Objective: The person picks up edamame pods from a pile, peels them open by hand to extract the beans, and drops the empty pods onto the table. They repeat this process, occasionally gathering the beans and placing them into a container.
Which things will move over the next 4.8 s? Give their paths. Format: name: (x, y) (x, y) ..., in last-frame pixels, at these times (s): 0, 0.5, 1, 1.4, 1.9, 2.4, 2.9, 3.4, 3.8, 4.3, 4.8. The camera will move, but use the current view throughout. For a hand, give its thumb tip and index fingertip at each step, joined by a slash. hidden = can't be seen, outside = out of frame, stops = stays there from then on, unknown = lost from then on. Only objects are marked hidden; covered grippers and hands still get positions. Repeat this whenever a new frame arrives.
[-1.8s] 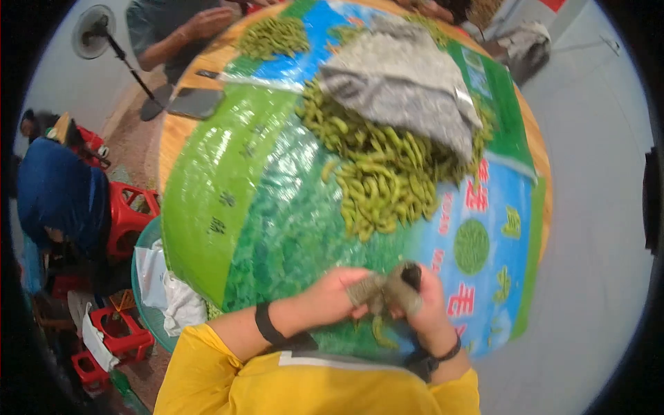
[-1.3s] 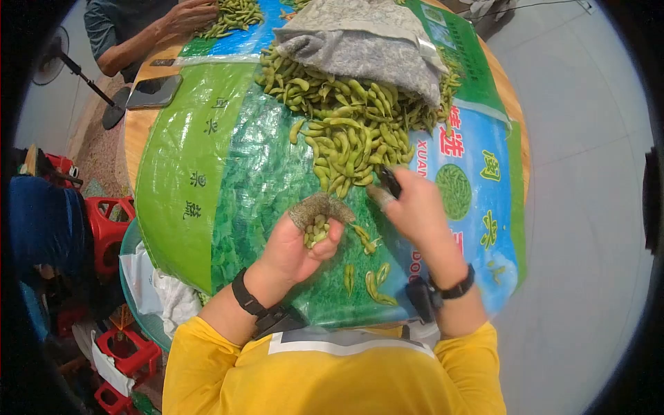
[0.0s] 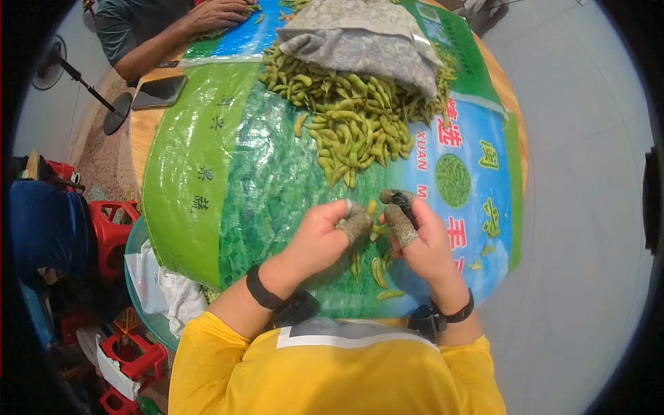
small black taped knife: (405, 209) (395, 222) (382, 213) (403, 213) (402, 217) (393, 235) (396, 141) (395, 160) (402, 179) (397, 203) (393, 221)
green edamame pod: (371, 209) (373, 213) (367, 210) (374, 213) (371, 222) (372, 233) (372, 223) (372, 223) (372, 223) hidden hidden
green edamame pod: hidden hidden hidden hidden hidden hidden hidden hidden (349, 182) (371, 194) (371, 204)
left hand: (369, 222)/(371, 223) (364, 228)/(366, 224) (357, 227)/(358, 220) (361, 215)/(369, 225) (378, 243)/(376, 235) (364, 223)/(375, 228) (347, 203)/(365, 204) (341, 198)/(355, 194) (345, 198)/(355, 198) (367, 218)/(370, 218) (364, 226)/(370, 221)
right hand: (390, 215)/(387, 203) (393, 232)/(380, 207) (378, 222)/(366, 201) (390, 219)/(379, 204) (382, 223)/(382, 224) (382, 239)/(391, 230) (377, 148)/(390, 155) (373, 161)/(385, 164) (377, 170)/(383, 179) (381, 202)/(378, 206) (386, 227)/(374, 208)

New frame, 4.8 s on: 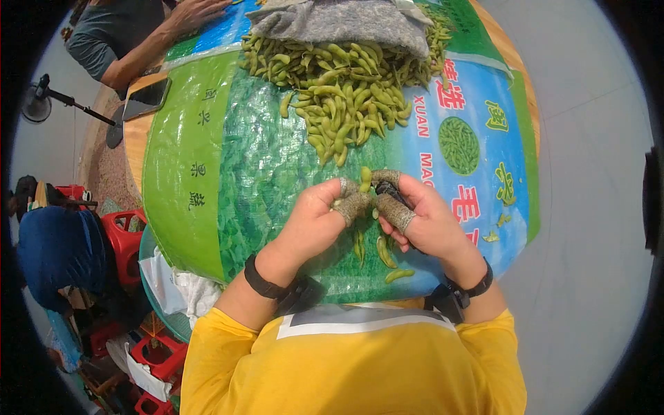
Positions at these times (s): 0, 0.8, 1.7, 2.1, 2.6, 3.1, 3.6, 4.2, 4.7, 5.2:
small black taped knife: (390, 196) (431, 264) (401, 215) (406, 200) (403, 193) (405, 197) (394, 206) (410, 187) (412, 210) (406, 211)
green edamame pod: (365, 179) (380, 203) (380, 199) (373, 201) (377, 195) (374, 207) (367, 202) (375, 192) (376, 216) (377, 213)
left hand: (360, 205)/(367, 198) (361, 206)/(372, 216) (364, 202)/(378, 215) (381, 214)/(381, 217) (374, 211)/(377, 211) (362, 197)/(370, 217) (375, 211)/(372, 228) (352, 182)/(366, 202) (373, 206)/(380, 221) (367, 208)/(368, 209)
right hand: (383, 203)/(369, 184) (399, 207)/(374, 195) (396, 215)/(380, 200) (387, 199)/(387, 203) (383, 197)/(379, 196) (388, 201)/(381, 200) (376, 218)/(374, 213) (391, 193)/(391, 179) (385, 221)/(385, 208) (381, 215)/(390, 200)

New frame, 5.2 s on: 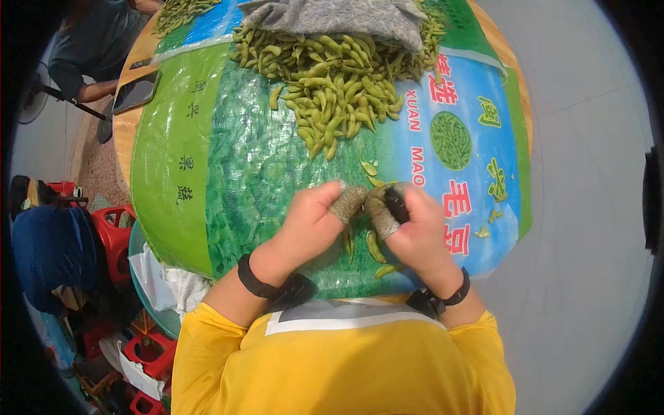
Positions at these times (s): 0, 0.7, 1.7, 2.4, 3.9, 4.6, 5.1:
small black taped knife: (396, 205) (427, 214) (390, 202) (407, 201) (392, 208) (402, 207) (389, 200)
green edamame pod: hidden hidden hidden (372, 201) (370, 197) (374, 197) (370, 185)
left hand: (357, 201)/(358, 202) (348, 190)/(364, 193) (368, 202)/(381, 187) (352, 187)/(368, 189) (365, 209)/(364, 209) (357, 198)/(370, 183) (356, 200)/(360, 196)
right hand: (371, 209)/(380, 194) (409, 223)/(407, 204) (367, 214)/(369, 201) (388, 211)/(391, 197) (383, 210)/(366, 192) (385, 209)/(385, 192) (379, 208)/(387, 193)

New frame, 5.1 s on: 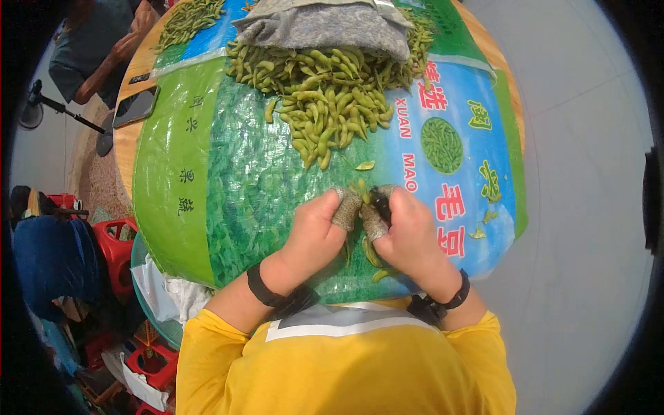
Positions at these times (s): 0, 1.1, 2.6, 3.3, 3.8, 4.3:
small black taped knife: (381, 205) (338, 146) (380, 216) (372, 195) (394, 189) (382, 184)
handful of shelled beans: hidden (311, 207) (333, 213) (335, 227) (332, 232) (329, 236)
green edamame pod: hidden hidden (350, 205) (352, 194) stops
left hand: (350, 206)/(353, 203) (314, 177)/(328, 173) (362, 204)/(366, 210) (343, 196)/(352, 204) (358, 206)/(363, 212) (354, 204)/(363, 208)
right hand: (372, 214)/(379, 198) (343, 152)/(339, 135) (366, 221)/(353, 193) (363, 205)/(350, 185) (379, 193)/(370, 186) (364, 184)/(368, 196)

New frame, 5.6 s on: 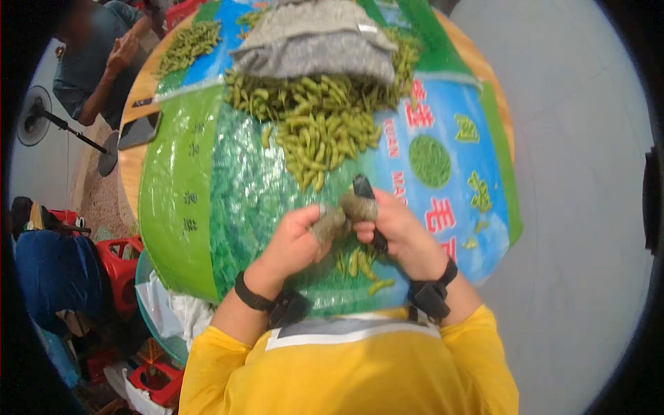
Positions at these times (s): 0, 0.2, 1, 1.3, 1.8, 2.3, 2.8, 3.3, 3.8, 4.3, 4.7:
small black taped knife: (366, 199) (362, 204) (377, 214) (367, 219) (366, 228) (364, 220) (364, 223) (363, 219) (386, 212) (364, 257) (394, 233)
handful of shelled beans: (305, 251) (302, 251) (311, 242) hidden hidden hidden hidden (317, 256) (310, 235) (304, 236) hidden
green edamame pod: (335, 214) (334, 215) hidden hidden hidden hidden hidden (335, 241) (349, 224) (349, 224) hidden
left hand: (336, 218)/(342, 224) (323, 217)/(333, 228) (321, 204)/(331, 219) (339, 216)/(346, 228) (335, 210)/(342, 230) (333, 213)/(345, 229) (341, 219)/(347, 235) (333, 216)/(344, 224) (315, 201)/(332, 218) (313, 204)/(324, 202) (349, 225)/(355, 235)
right hand: (346, 195)/(345, 204) (348, 205)/(341, 210) (358, 221)/(358, 221) (352, 230)/(357, 214) (352, 228)/(359, 216) (339, 229)/(351, 221) (334, 232)/(342, 233) (344, 226)/(341, 225) (367, 221)/(364, 215) (366, 266)/(368, 252) (373, 243)/(374, 228)

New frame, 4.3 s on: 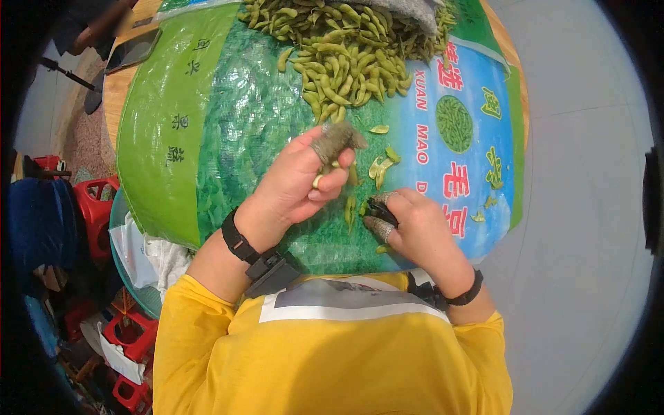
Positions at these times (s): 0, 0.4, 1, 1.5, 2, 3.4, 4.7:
small black taped knife: (381, 212) (421, 190) (425, 179) (426, 179) (362, 226) (438, 135) (414, 154)
handful of shelled beans: (323, 176) hidden hidden hidden (299, 157) hidden hidden
bunch of empty edamame pods: (365, 211) (391, 205) (402, 193) (397, 196) (379, 189) hidden hidden
left hand: (340, 139)/(354, 138) (377, 171)/(379, 184) (378, 173)/(384, 191) (383, 180)/(384, 194) (299, 114)/(330, 133) (210, 248)/(206, 230) (370, 149)/(376, 154)
right hand: (382, 222)/(386, 206) (397, 197)/(399, 180) (409, 176)/(397, 162) (400, 179)/(397, 165) (378, 222)/(370, 201) (431, 137)/(437, 129) (406, 161)/(394, 139)

